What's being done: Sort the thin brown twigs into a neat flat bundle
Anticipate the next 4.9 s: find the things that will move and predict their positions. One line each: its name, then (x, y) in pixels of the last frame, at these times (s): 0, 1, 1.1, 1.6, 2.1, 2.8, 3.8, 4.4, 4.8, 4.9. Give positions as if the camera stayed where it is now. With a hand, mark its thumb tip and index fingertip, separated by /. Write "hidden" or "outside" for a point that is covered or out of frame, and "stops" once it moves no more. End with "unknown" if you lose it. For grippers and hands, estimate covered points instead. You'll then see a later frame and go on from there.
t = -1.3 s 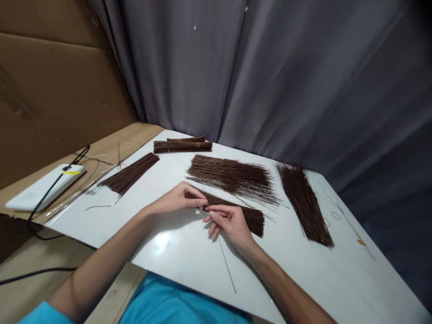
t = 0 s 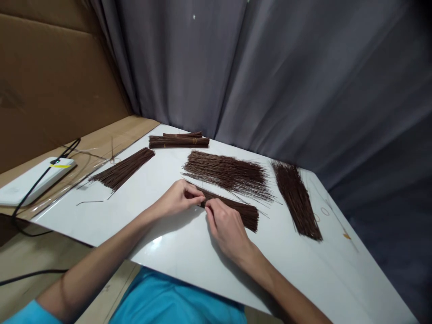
thin brown twig: (205, 203) (198, 205) (200, 204) (211, 221) (201, 223) (200, 208) (211, 216) (208, 214) (215, 211) (217, 211)
left hand: (206, 199)/(205, 205) (197, 199)/(197, 208) (197, 197)/(200, 205) (199, 219)/(205, 225) (193, 228)/(199, 239) (197, 204)/(198, 206) (202, 216)/(207, 226) (202, 215)/(206, 225) (216, 211)/(214, 224) (218, 209)/(217, 223)
right hand: (209, 209)/(206, 212) (203, 202)/(201, 213) (206, 205)/(203, 212) (212, 209)/(209, 219) (211, 213)/(210, 224) (207, 210)/(205, 213) (216, 215)/(222, 218) (213, 216)/(210, 209) (216, 211)/(218, 212) (217, 211)/(220, 214)

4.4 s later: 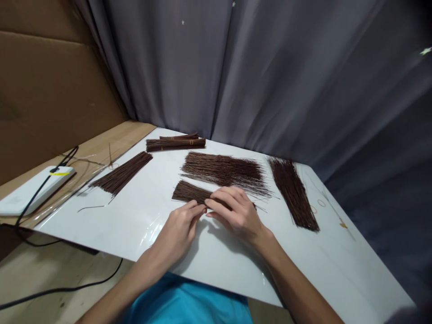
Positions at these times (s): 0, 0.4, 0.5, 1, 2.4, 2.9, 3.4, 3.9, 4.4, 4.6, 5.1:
thin brown twig: (206, 211) (213, 208) (214, 208) (218, 194) (214, 175) hidden hidden hidden hidden hidden hidden
left hand: (200, 212)/(204, 222) (213, 207)/(212, 220) (215, 205)/(215, 219) (218, 194)/(219, 201) (186, 173)/(187, 174) (142, 171)/(138, 172) (141, 167)/(137, 167) (138, 168)/(135, 169) (139, 166)/(135, 166) (137, 164)/(134, 163) (136, 162)/(134, 163)
right hand: (211, 212)/(207, 206) (214, 207)/(216, 209) (214, 207)/(218, 210) (219, 196)/(224, 198) (240, 168)/(235, 172) (219, 198)/(217, 198) (219, 198)/(218, 201) (220, 198)/(218, 203) (228, 193)/(222, 195) (224, 195)/(220, 194) (221, 199)/(219, 201)

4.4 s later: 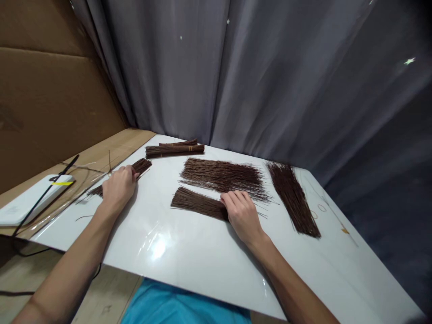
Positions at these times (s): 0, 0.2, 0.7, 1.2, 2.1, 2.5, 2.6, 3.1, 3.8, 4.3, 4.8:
thin brown twig: hidden hidden hidden (226, 244) (217, 255) (220, 250) (220, 250) (219, 248) (219, 248) (219, 249) (210, 253)
left hand: (138, 173)/(134, 174) (136, 171)/(133, 170) (136, 169)/(134, 170) (135, 167)/(133, 168) (197, 205)/(199, 202) (198, 205)/(196, 209) (198, 205)/(196, 207) (198, 207)/(196, 209) (199, 207)/(199, 212) stops
right hand: (226, 200)/(221, 202) (223, 202)/(219, 201) (220, 206)/(218, 208) (210, 212)/(206, 210) (203, 223)/(201, 219) (203, 221)/(199, 214) (203, 220)/(199, 214) (202, 221)/(198, 216) (202, 220)/(199, 215) (202, 220)/(198, 214) (198, 219)/(198, 220)

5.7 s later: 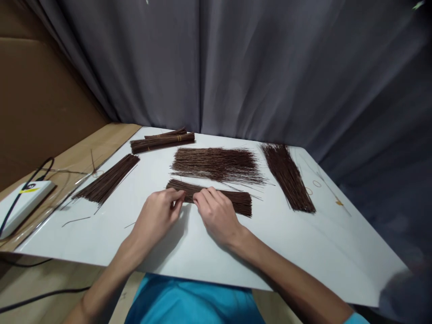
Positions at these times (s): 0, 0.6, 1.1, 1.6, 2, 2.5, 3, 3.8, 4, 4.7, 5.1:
thin brown twig: (188, 202) (200, 214) (192, 204) (193, 218) (190, 213) (190, 219) (193, 210) (201, 206) (202, 204) (210, 206) (210, 206)
left hand: (181, 199)/(188, 201) (200, 218)/(192, 241) (181, 209)/(188, 216) (190, 219)/(186, 238) (179, 218)/(188, 219) (183, 219)/(185, 233) (186, 207)/(188, 223) (197, 204)/(201, 202) (194, 207)/(202, 200) (196, 210)/(208, 207) (192, 215)/(207, 206)
right hand: (198, 202)/(195, 204) (203, 205)/(201, 211) (205, 202)/(199, 207) (198, 213)/(194, 221) (197, 212)/(196, 217) (195, 216)/(192, 223) (202, 208)/(200, 212) (206, 205)/(205, 205) (207, 203)/(206, 204) (216, 202)/(217, 204) (214, 202)/(217, 203)

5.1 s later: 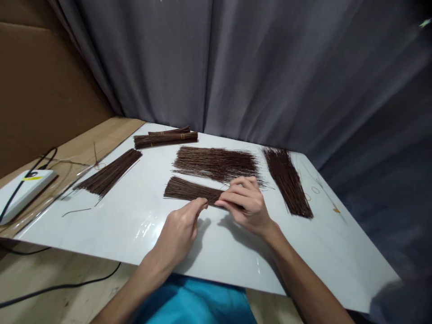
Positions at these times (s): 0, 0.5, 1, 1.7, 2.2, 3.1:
thin brown twig: (211, 204) (206, 206) (204, 212) (200, 214) (201, 218) (203, 218)
left hand: (193, 212)/(208, 204) (187, 216)/(199, 214) (189, 216)/(195, 220) (196, 213)/(197, 223) (199, 214)/(197, 225) (189, 218)/(190, 228)
right hand: (216, 200)/(219, 201) (212, 203)/(216, 206) (210, 212)/(215, 212) (202, 218)/(205, 212) (202, 219)/(206, 213) (214, 217)/(214, 227)

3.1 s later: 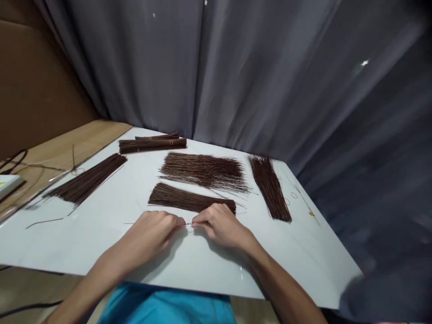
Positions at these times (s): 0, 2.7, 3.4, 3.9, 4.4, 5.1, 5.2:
thin brown twig: hidden hidden hidden hidden hidden (131, 168) (139, 172)
right hand: (199, 223)/(198, 232) (168, 239)/(170, 242) (192, 203)/(192, 206) (194, 204)/(191, 208) (194, 204)/(188, 205) (188, 205)/(185, 206) (188, 201)/(185, 204)

